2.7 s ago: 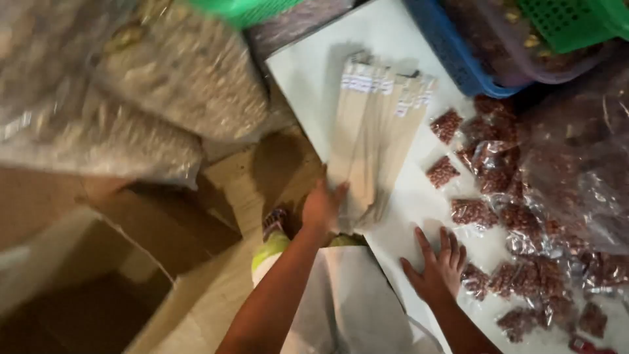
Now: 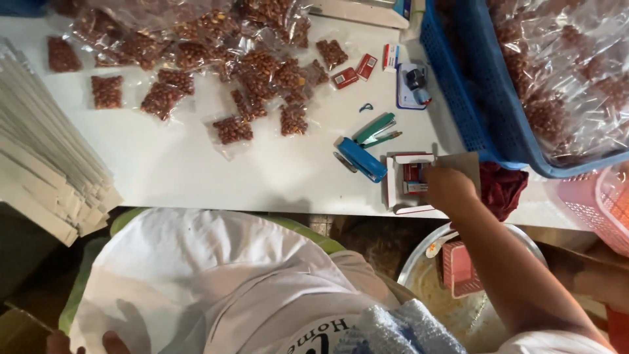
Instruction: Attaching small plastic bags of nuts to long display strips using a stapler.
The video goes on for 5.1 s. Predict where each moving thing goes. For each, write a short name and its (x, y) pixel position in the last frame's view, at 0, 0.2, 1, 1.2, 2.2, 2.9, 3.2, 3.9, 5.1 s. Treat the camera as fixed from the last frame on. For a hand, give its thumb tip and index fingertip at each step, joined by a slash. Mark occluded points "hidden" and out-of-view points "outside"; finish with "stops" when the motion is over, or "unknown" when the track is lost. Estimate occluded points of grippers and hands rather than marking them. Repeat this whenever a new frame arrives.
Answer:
red, white and blue staple box sleeve: (416, 185) (416, 191) (212, 200) (213, 201) (217, 209) (229, 212) (239, 198) (287, 160) (386, 81)
small cardboard staple tray: hidden hidden hidden hidden (221, 175) (111, 115) (123, 106) (299, 164) (378, 107)
bunch of metal staples: hidden hidden hidden hidden (207, 179) (137, 148) (105, 134) stops
stack of cardboard display strips: (44, 152) (44, 152) (44, 152) (44, 152) (44, 152) (44, 152) (44, 152) (44, 152) (29, 135)
right hand: (430, 188)/(431, 184) (413, 203)/(413, 183) (223, 232)/(209, 194) (212, 208)/(193, 180) (209, 160)/(211, 160) (124, 126)/(110, 111) (134, 120)/(126, 108) (283, 153)/(281, 150) (115, 204)/(89, 170)

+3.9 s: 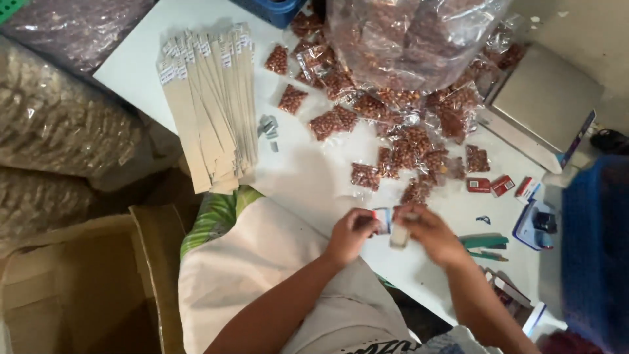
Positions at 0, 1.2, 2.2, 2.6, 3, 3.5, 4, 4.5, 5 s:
green stapler: (485, 245) (485, 245) (489, 244) (478, 199) (371, 161) (364, 178) (321, 211) (321, 196) (310, 188)
red, white and blue staple box sleeve: (381, 220) (512, 207) stops
small cardboard staple tray: (399, 234) (497, 226) stops
stack of cardboard display strips: (213, 108) (216, 100) (226, 115) stops
long labeled cardboard display strip: hidden hidden (193, 129) (221, 137) (207, 137) (230, 141) (259, 168) (248, 130) (274, 122)
small clear bag of nuts: (365, 176) (365, 176) (365, 176) (365, 176) (360, 172) (332, 203) (297, 242) (300, 230) (289, 233)
left hand: (377, 223)/(374, 216) (229, 156)/(202, 164) (199, 158)/(197, 163) (237, 201)/(238, 194) (254, 226)/(256, 223) (260, 222)/(262, 218) (271, 215)/(284, 219) (277, 213)/(281, 204) (283, 215)/(283, 201)
right hand: (398, 221)/(395, 215) (246, 184)/(246, 150) (489, 261)/(492, 233) (505, 188)/(484, 180) (357, 177)/(364, 169) (348, 189)/(361, 175) (296, 222)/(311, 224) (299, 212)/(312, 208) (314, 150)/(304, 163)

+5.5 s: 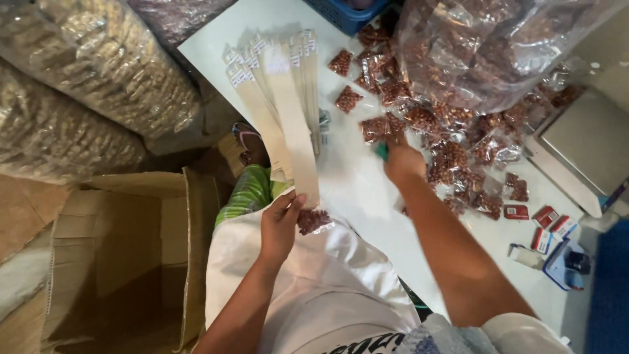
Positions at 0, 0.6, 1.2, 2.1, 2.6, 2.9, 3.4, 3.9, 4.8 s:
green stapler: (382, 150) (370, 182) (360, 183) (349, 170) (379, 175) (369, 185) (360, 171) (347, 166) (471, 186)
long labeled cardboard display strip: (293, 128) (302, 134) (319, 132) (397, 102) (293, 146) (299, 135) (313, 120) (340, 106) (309, 170)
small clear bag of nuts: (313, 220) (316, 221) hidden hidden hidden hidden hidden hidden (325, 252)
small clear bag of nuts: (374, 129) (356, 161) (329, 209) (318, 220) (313, 225) hidden hidden hidden (324, 242)
small clear bag of nuts: (393, 125) (393, 125) (393, 125) (393, 125) (376, 156) (336, 216) (330, 206) (328, 214) (324, 227)
left hand: (300, 196)/(300, 191) (319, 199)/(316, 188) (323, 190)/(327, 184) (335, 197)/(338, 192) (306, 201)/(300, 210) (318, 193)/(313, 186) (315, 188)/(323, 186) (324, 198)/(325, 168) (321, 205)/(306, 203)
right hand: (388, 163)/(389, 141) (376, 191)/(372, 177) (339, 192)/(347, 195) (369, 134)/(358, 158) (379, 183)/(386, 169) (353, 207)/(352, 193) (339, 186)/(345, 180) (360, 133)/(350, 145) (455, 196)/(465, 194)

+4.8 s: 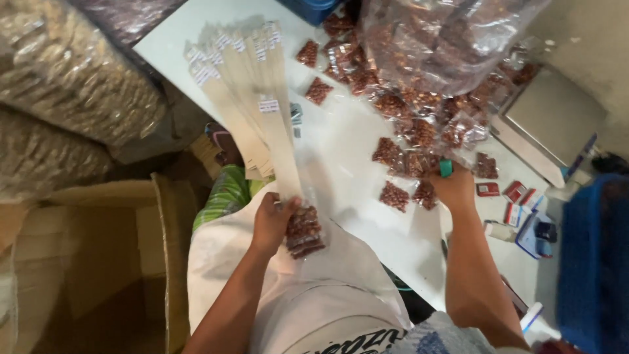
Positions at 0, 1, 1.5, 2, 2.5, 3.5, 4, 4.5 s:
green stapler: (445, 168) (348, 162) (333, 166) (379, 141) (340, 168) (353, 157) (395, 153) (336, 170)
long labeled cardboard display strip: (284, 165) (304, 130) (336, 125) (295, 164) (303, 155) (315, 142) (298, 171) (306, 167)
small clear bag of nuts: (308, 247) hidden hidden (312, 256) (317, 251) (318, 260) (318, 264) (317, 266)
small clear bag of nuts: (306, 237) hidden hidden (312, 246) (316, 243) (316, 251) (316, 254) (316, 256)
small clear bag of nuts: (304, 221) hidden hidden (312, 234) (317, 233) (316, 240) (315, 243) (317, 245)
small clear bag of nuts: hidden (323, 206) (326, 210) (311, 217) (315, 225) (313, 229) (312, 231) (314, 236)
small clear bag of nuts: hidden hidden (358, 141) (357, 143) (312, 208) (310, 212) (310, 214) (312, 224)
small clear bag of nuts: hidden hidden hidden hidden hidden hidden (367, 164) (309, 208)
left hand: (299, 200)/(284, 199) (307, 198)/(304, 178) (313, 203)/(308, 173) (300, 197)/(298, 198) (291, 183)/(301, 180) (312, 206)/(312, 191) (303, 190)/(297, 193) (285, 185)/(305, 184)
right hand: (431, 179)/(441, 176) (348, 126)/(344, 142) (334, 133)/(335, 143) (370, 157)/(378, 156) (321, 188)/(325, 177) (349, 127)/(341, 141) (385, 168)/(390, 163) (322, 186)/(323, 179)

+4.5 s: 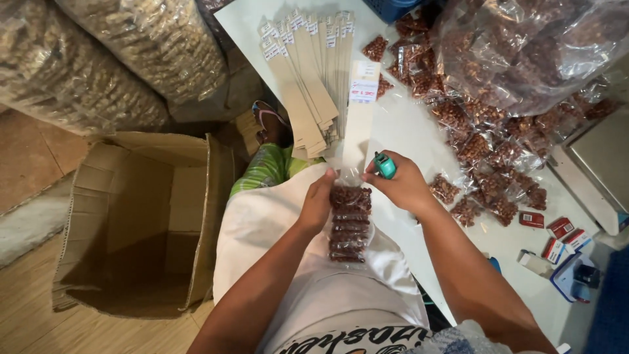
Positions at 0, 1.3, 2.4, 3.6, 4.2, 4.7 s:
green stapler: (385, 166) (471, 179) (403, 152) (430, 191) (399, 152) (390, 146)
long labeled cardboard display strip: (356, 157) (343, 164) (367, 161) (353, 158) (362, 160) (375, 163)
small clear bag of nuts: (350, 197) (347, 194) (364, 199) (349, 197) (355, 203) hidden
small clear bag of nuts: hidden hidden (367, 187) (352, 181) (358, 194) hidden
small clear bag of nuts: hidden hidden hidden (398, 216) (363, 181) (370, 189)
left hand: (334, 169)/(350, 174) (346, 168)/(338, 166) (353, 174)/(358, 153) (353, 167)/(346, 163) (351, 157)/(355, 147) (367, 167)/(375, 142)
right hand: (367, 179)/(369, 172) (462, 195)/(472, 188) (410, 120)/(404, 130) (412, 211)/(408, 208) (369, 156)/(380, 160) (421, 109)/(400, 122)

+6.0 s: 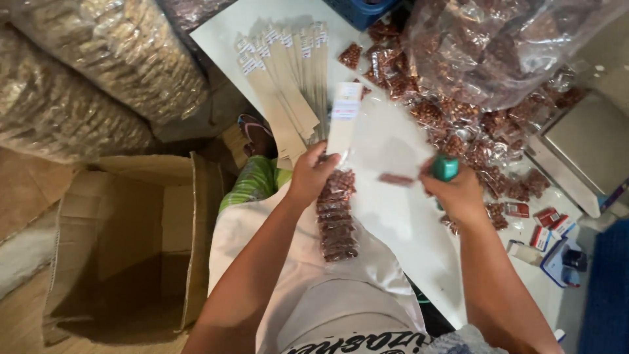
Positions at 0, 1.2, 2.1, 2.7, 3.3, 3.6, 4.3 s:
green stapler: (445, 169) (379, 138) (516, 156) (483, 146) (387, 139) (388, 134) (383, 133)
long labeled cardboard display strip: (337, 167) (358, 171) (336, 171) (335, 171) (348, 174) (346, 173) (345, 182)
small clear bag of nuts: (396, 179) hidden (341, 168) (338, 168) hidden hidden hidden
small clear bag of nuts: hidden hidden hidden (372, 116) (356, 91) stops
left hand: (341, 158)/(336, 145) (359, 166)/(363, 134) (336, 150)/(331, 147) (336, 149)/(334, 152) (337, 137)/(342, 141) (343, 149)/(348, 142) (358, 167)/(353, 140)
right hand: (417, 177)/(424, 175) (401, 100)/(382, 114) (487, 160)/(503, 168) (472, 156)/(480, 158) (358, 142)/(372, 129) (354, 142)/(372, 132) (406, 97)/(390, 99)

